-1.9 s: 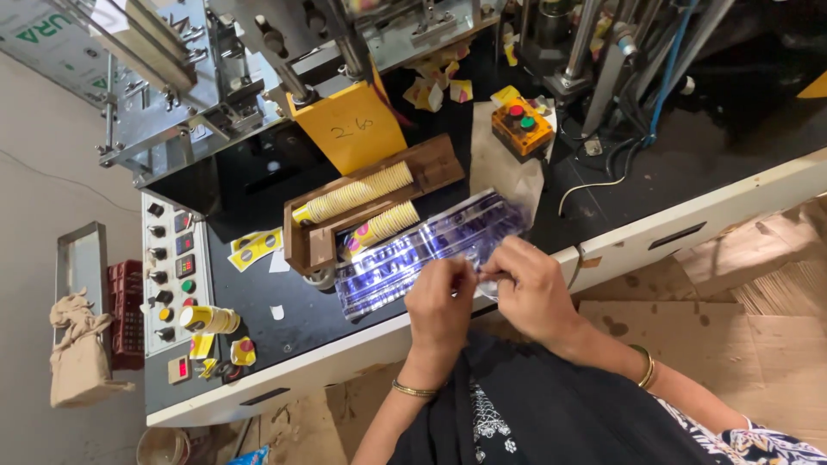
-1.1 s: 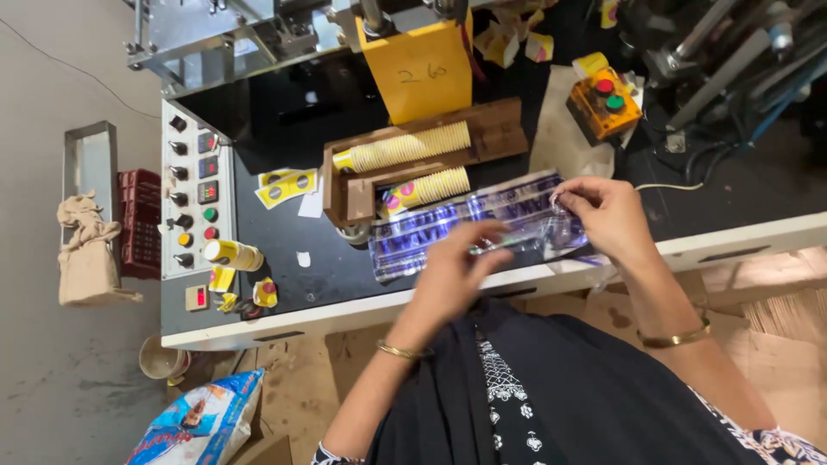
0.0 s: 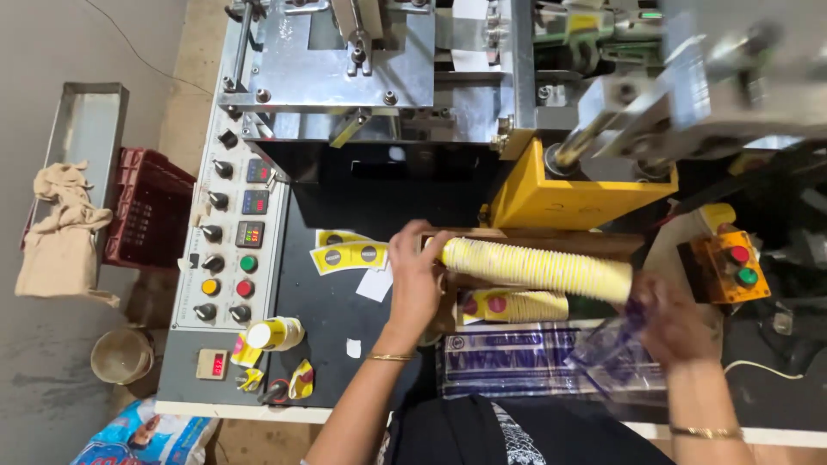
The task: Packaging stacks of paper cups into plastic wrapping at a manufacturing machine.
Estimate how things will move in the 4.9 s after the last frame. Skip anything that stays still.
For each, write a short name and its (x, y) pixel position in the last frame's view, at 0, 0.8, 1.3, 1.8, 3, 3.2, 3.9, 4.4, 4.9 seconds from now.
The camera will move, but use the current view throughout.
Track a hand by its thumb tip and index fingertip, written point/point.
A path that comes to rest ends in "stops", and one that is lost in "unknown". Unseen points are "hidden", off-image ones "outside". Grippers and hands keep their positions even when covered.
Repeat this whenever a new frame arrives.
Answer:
long stack of yellow paper cups: (535, 267) (569, 387) (641, 452) (642, 453) (650, 461) outside outside outside (677, 462)
clear plastic sleeve with purple print: (614, 336) (743, 355) (789, 374) (804, 341) (732, 280) (759, 329) (760, 284) (786, 315) (823, 359)
left hand: (436, 267)/(443, 236) (617, 287)/(615, 240) (750, 383)/(731, 311) (768, 403)/(752, 314) (764, 412)/(750, 329) (774, 418)/(762, 332) (774, 428)/(756, 331) (783, 423)/(781, 344) (810, 429)/(787, 327)
right hand: (635, 288)/(618, 289) (769, 307)/(776, 308) (799, 328)/(806, 324) outside (773, 293)/(757, 264) (797, 288)/(752, 273) (773, 291)/(755, 286) (826, 319)/(822, 301) outside/(808, 311)

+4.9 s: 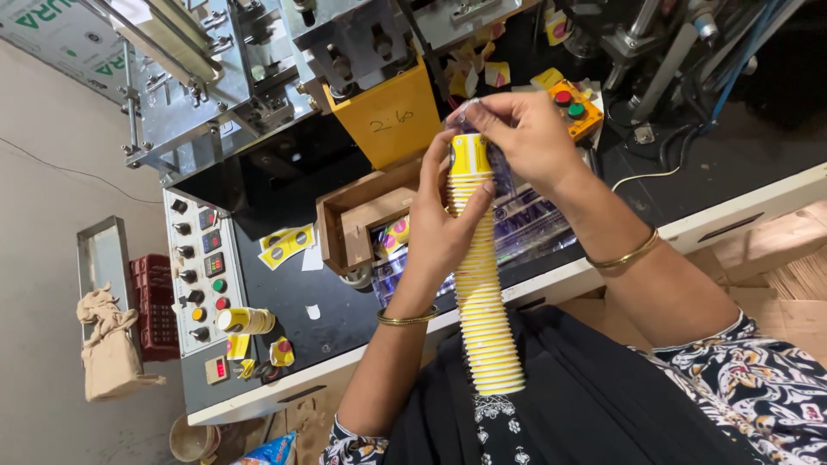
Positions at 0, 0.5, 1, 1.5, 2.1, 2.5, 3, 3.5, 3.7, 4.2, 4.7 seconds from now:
long stack of yellow paper cups: (477, 266) (482, 281) (483, 270) (483, 276) (492, 271) (543, 305) (597, 344) (583, 403) (552, 441) outside outside
clear plastic sleeve with purple print: (485, 142) (466, 105) (459, 109) (470, 147) (491, 264) (544, 312) (597, 344) (585, 409) (552, 444) outside outside
left hand: (491, 188)/(450, 133) (490, 194)/(456, 145) (492, 190)/(451, 137) (441, 193)/(433, 177) (488, 346)/(470, 351) (535, 287)/(517, 288) (570, 309)/(567, 304) (559, 386)/(558, 381) (517, 415)/(516, 416) (437, 461)/(444, 433) (429, 462)/outside
right hand: (467, 114)/(455, 117) (476, 161)/(448, 150) (480, 145)/(453, 133) (501, 184)/(489, 156) (568, 338)/(551, 340) (565, 314)/(571, 310) (613, 326)/(624, 329) (593, 401)/(612, 397) (568, 428)/(594, 429) (504, 444)/(515, 449) outside

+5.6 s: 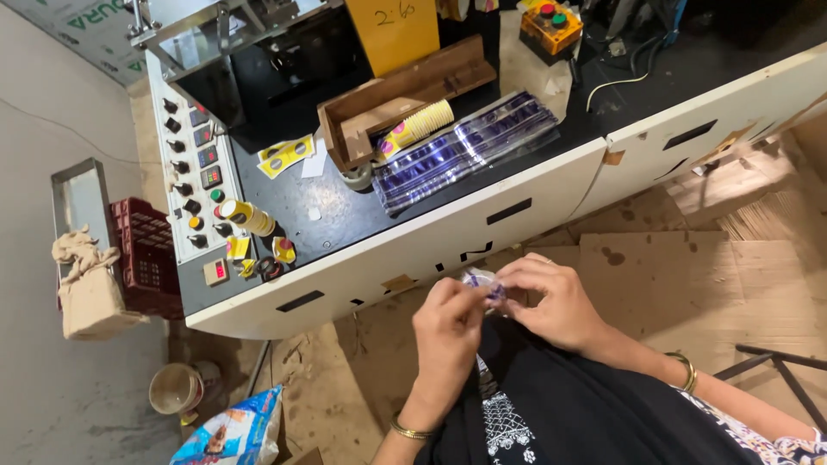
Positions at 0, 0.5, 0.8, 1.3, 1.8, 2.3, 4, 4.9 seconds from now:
long stack of yellow paper cups: (482, 288) (492, 294) (484, 285) (464, 272) (322, 382) outside hidden hidden
clear plastic sleeve with purple print: (482, 288) (492, 294) (484, 287) (465, 274) (327, 380) outside hidden hidden
left hand: (482, 299)/(485, 289) (479, 286)/(478, 285) (474, 279)/(481, 286) (428, 272)/(425, 264) (343, 384)/(316, 370) outside (480, 78)/(482, 48) outside
right hand: (495, 310)/(493, 284) (501, 284)/(504, 276) (496, 279)/(494, 266) (500, 278)/(504, 273) (457, 288)/(447, 286) (504, 266)/(485, 256) (543, 12)/outside unknown

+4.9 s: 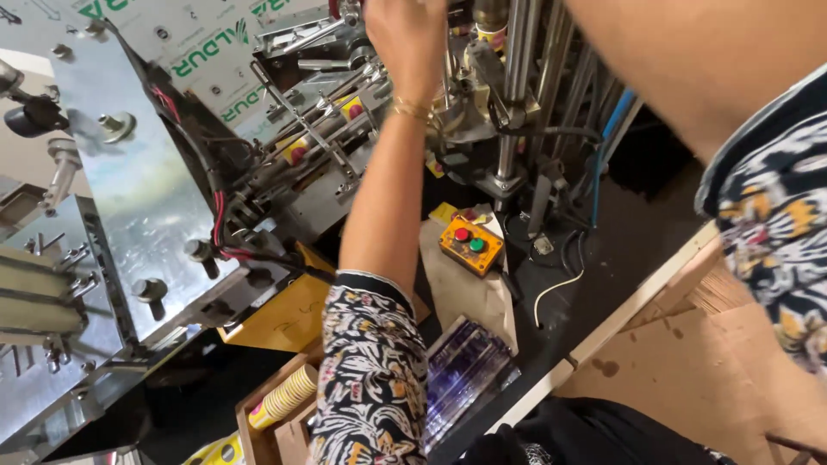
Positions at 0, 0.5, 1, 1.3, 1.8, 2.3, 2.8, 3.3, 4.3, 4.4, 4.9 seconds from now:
short stack of yellow paper cups: (284, 397) (284, 397) (284, 397) (284, 397) (284, 397) (284, 397) (284, 397) (284, 397) (284, 397) (284, 397) (289, 416)
stack of yellow paper cups: hidden hidden (392, 316) (382, 338) (413, 316) (384, 334) (415, 325) (404, 313) (403, 326) (393, 329) (374, 343)
single yellow paper cup: hidden hidden hidden hidden hidden (355, 362) outside outside outside stops

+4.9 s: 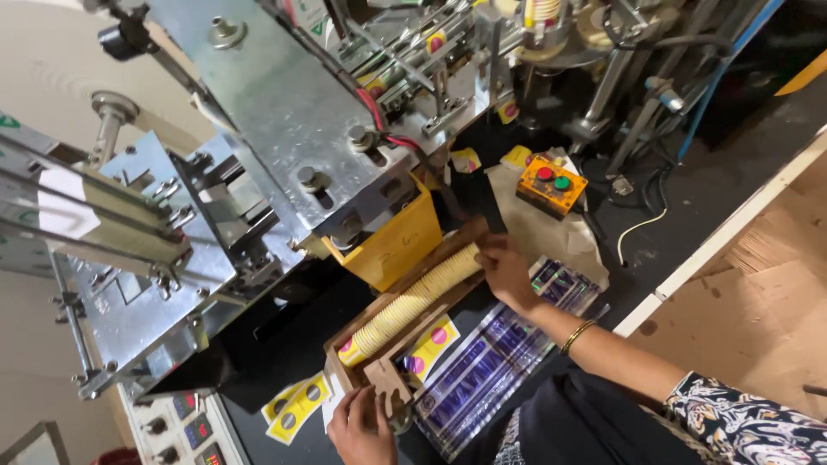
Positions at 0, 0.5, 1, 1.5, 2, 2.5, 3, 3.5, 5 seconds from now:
stack of yellow paper cups: (448, 273) (445, 276) (431, 279) (432, 277) (427, 272) (409, 291) (424, 287) stops
small stack of a few yellow paper cups: hidden hidden hidden hidden (474, 289) (469, 294) (470, 298) (465, 308) (463, 306)
yellow paper cup with pink dot: hidden hidden hidden hidden hidden (445, 267) (488, 284) hidden hidden
left hand: (379, 400)/(369, 388) (385, 398)/(374, 386) (431, 316)/(417, 295) (452, 279)/(436, 257) (451, 284)/(427, 257) (451, 280)/(433, 257) (464, 330)/(448, 306) (466, 325)/(451, 308) (483, 394)/(476, 391)
right hand: (477, 257)/(479, 254) (475, 263)/(472, 250) (460, 274)/(441, 253) (458, 277)/(441, 253) (487, 282)/(476, 258) (457, 265)/(458, 261) (495, 290)/(500, 286) (484, 299)/(481, 293) (533, 333)/(534, 325)

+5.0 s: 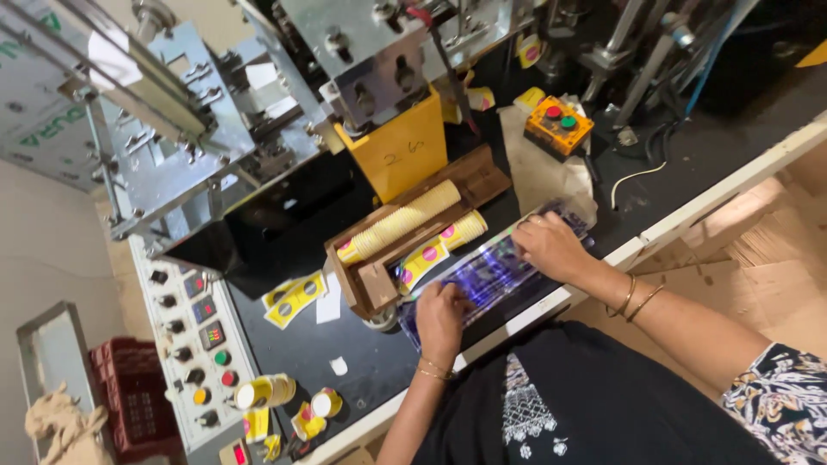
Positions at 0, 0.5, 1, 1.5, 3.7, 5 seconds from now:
stack of yellow paper cups: (428, 207) (428, 207) (428, 207) (428, 207) (417, 182) (417, 194)
small stack of a few yellow paper cups: (463, 231) (463, 231) (463, 231) (463, 231) (463, 231) (440, 227)
clear plastic sleeve with purple print: (491, 267) (468, 230) (439, 272) (428, 270) (727, 239) (530, 235)
left hand: (465, 301)/(459, 298) (389, 267)/(387, 265) (379, 258)/(383, 247) (403, 264)/(394, 248) (427, 200)/(436, 170) (449, 229)/(433, 211)
right hand: (521, 257)/(523, 249) (534, 171)/(534, 163) (473, 232)/(477, 175) (446, 222)/(430, 217) (758, 205)/(738, 197) (472, 174)/(476, 172)

